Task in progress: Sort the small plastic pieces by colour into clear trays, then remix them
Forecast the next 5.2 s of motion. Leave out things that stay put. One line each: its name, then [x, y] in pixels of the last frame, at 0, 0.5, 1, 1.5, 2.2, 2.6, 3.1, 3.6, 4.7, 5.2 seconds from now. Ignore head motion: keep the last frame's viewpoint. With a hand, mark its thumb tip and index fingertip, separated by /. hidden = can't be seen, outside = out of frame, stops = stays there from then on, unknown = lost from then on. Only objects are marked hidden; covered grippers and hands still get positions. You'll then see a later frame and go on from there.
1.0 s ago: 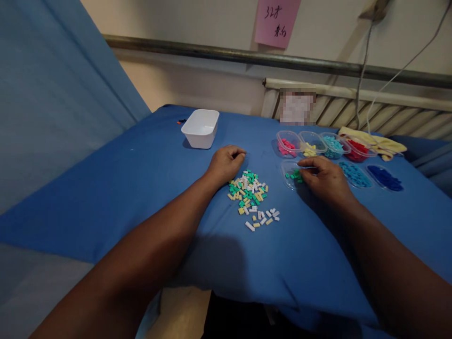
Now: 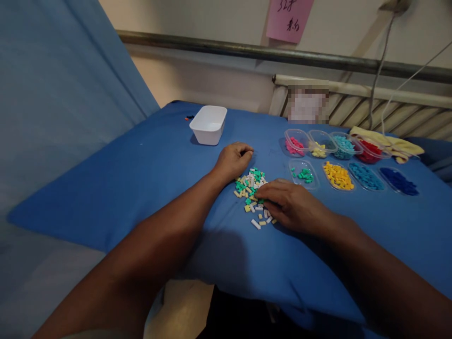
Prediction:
small bunch of green plastic pieces: [258, 200] [260, 200] hidden hidden [300, 175] [301, 170] hidden hidden hidden hidden
right hand: [266, 204]/[254, 202] [265, 206]/[257, 204] [265, 206]/[261, 209] [268, 206]/[265, 212] [305, 178]/[297, 173] [305, 170]/[299, 164] [300, 170]/[292, 168] [280, 197]/[276, 197] [270, 197]/[263, 198] [280, 191]/[272, 191]

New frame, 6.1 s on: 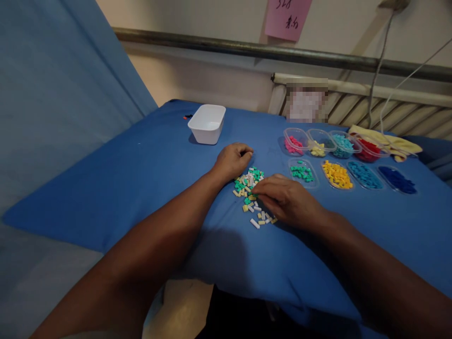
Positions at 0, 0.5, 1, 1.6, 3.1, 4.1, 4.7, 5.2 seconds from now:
small bunch of green plastic pieces: hidden [256, 194] [255, 195] hidden [251, 205] hidden hidden [304, 173]
right hand: [261, 198]/[252, 198] [262, 199]/[253, 192] [260, 200]/[256, 202] [256, 200]/[256, 204] [260, 213]/[249, 214] [250, 212]/[247, 215] [252, 213]/[247, 214] [310, 174]/[307, 172]

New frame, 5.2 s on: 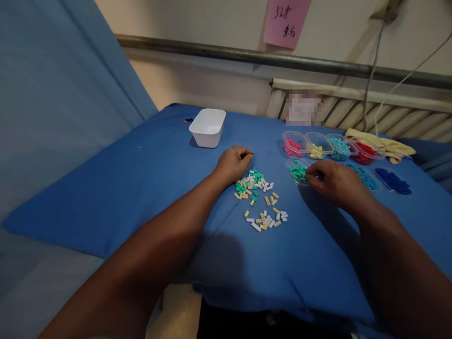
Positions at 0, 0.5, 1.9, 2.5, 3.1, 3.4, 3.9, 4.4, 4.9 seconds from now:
green plastic piece: hidden hidden hidden hidden [244, 183] [243, 182] [277, 182] [289, 177] [305, 168]
left hand: [250, 156]/[254, 156] [252, 183]/[253, 186] [259, 166]/[257, 171] [254, 159]/[249, 166] [241, 183]/[247, 184] [241, 184]/[246, 185] [280, 188]/[273, 184] [278, 174]/[275, 170] [252, 182]/[251, 184]
right hand: [310, 176]/[307, 174] [272, 190]/[261, 186] [284, 207]/[277, 211] [288, 199]/[282, 204] [286, 201]/[282, 206] [286, 201]/[282, 207] [282, 193]/[276, 179] [291, 180]/[288, 176] [309, 168]/[302, 167]

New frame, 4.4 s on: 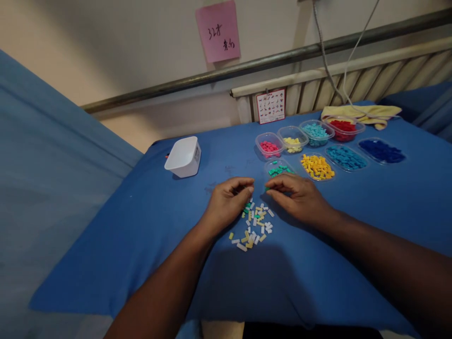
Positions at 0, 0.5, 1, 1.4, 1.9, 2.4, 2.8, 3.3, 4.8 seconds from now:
green plastic piece: [267, 188] [285, 171] hidden hidden hidden hidden hidden hidden hidden
small bunch of green plastic pieces: hidden hidden hidden hidden [250, 196] [260, 194] [262, 190] [280, 172] hidden
left hand: [255, 189]/[254, 183] [234, 204]/[236, 204] [231, 206]/[233, 208] [231, 208]/[233, 207] [250, 200]/[248, 198] [260, 197]/[260, 197] [255, 196]/[264, 188] [241, 210]/[245, 212] [216, 192]/[223, 191]
right hand: [270, 190]/[266, 188] [289, 170]/[282, 171] [278, 189]/[269, 189] [256, 216]/[238, 214] [257, 202]/[249, 196] [259, 197]/[259, 189] [262, 189]/[265, 184] [286, 174]/[281, 174] [268, 204]/[262, 207]

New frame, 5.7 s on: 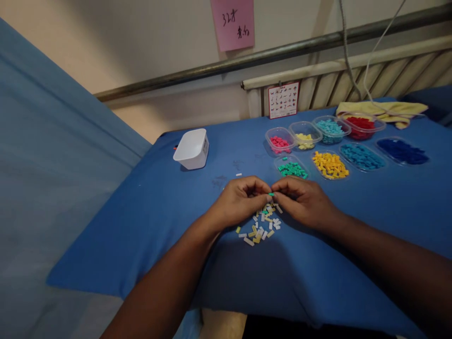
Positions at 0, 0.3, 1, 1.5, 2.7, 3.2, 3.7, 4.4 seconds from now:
green plastic piece: [271, 194] [271, 190] [292, 164] hidden hidden hidden hidden hidden
green plastic piece: hidden hidden hidden hidden [273, 190] [293, 165] hidden hidden
green plastic piece: hidden hidden hidden hidden [266, 211] [265, 213] [264, 214] [271, 198]
left hand: [273, 197]/[267, 195] [274, 192]/[270, 191] [240, 189]/[243, 191] [248, 199]/[243, 203] [275, 197]/[270, 198] [264, 211]/[265, 214] [262, 219]/[266, 217] [271, 196]/[266, 199]
right hand: [275, 195]/[271, 195] [272, 194]/[270, 191] [297, 164]/[290, 160] [283, 185]/[273, 185] [271, 196]/[270, 190] [297, 169]/[291, 163] [288, 186]/[278, 186] [275, 200]/[269, 200]

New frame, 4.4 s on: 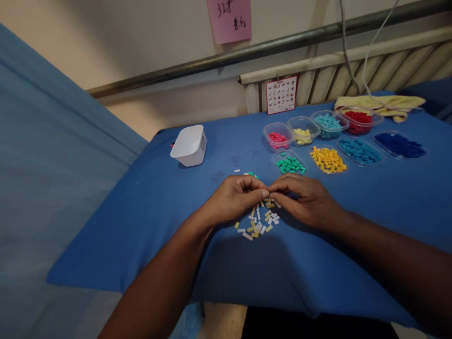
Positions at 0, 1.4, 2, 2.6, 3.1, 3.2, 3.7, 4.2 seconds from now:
green plastic piece: [269, 193] [269, 194] [270, 195] [269, 181] [271, 182] [272, 182] [287, 158] hidden
green plastic piece: hidden [245, 201] [243, 201] [268, 180] hidden hidden hidden hidden
left hand: [269, 191]/[264, 194] [243, 205]/[248, 203] [241, 204]/[245, 205] [270, 184]/[269, 181] [267, 185]/[272, 184] [269, 186]/[275, 184] [246, 170]/[251, 166] [245, 174]/[250, 170]
right hand: [273, 195]/[267, 195] [273, 197]/[270, 196] [274, 198]/[271, 198] [268, 189]/[271, 187] [267, 186]/[268, 185] [269, 185]/[270, 185] [292, 159]/[286, 156] [291, 168]/[280, 166]

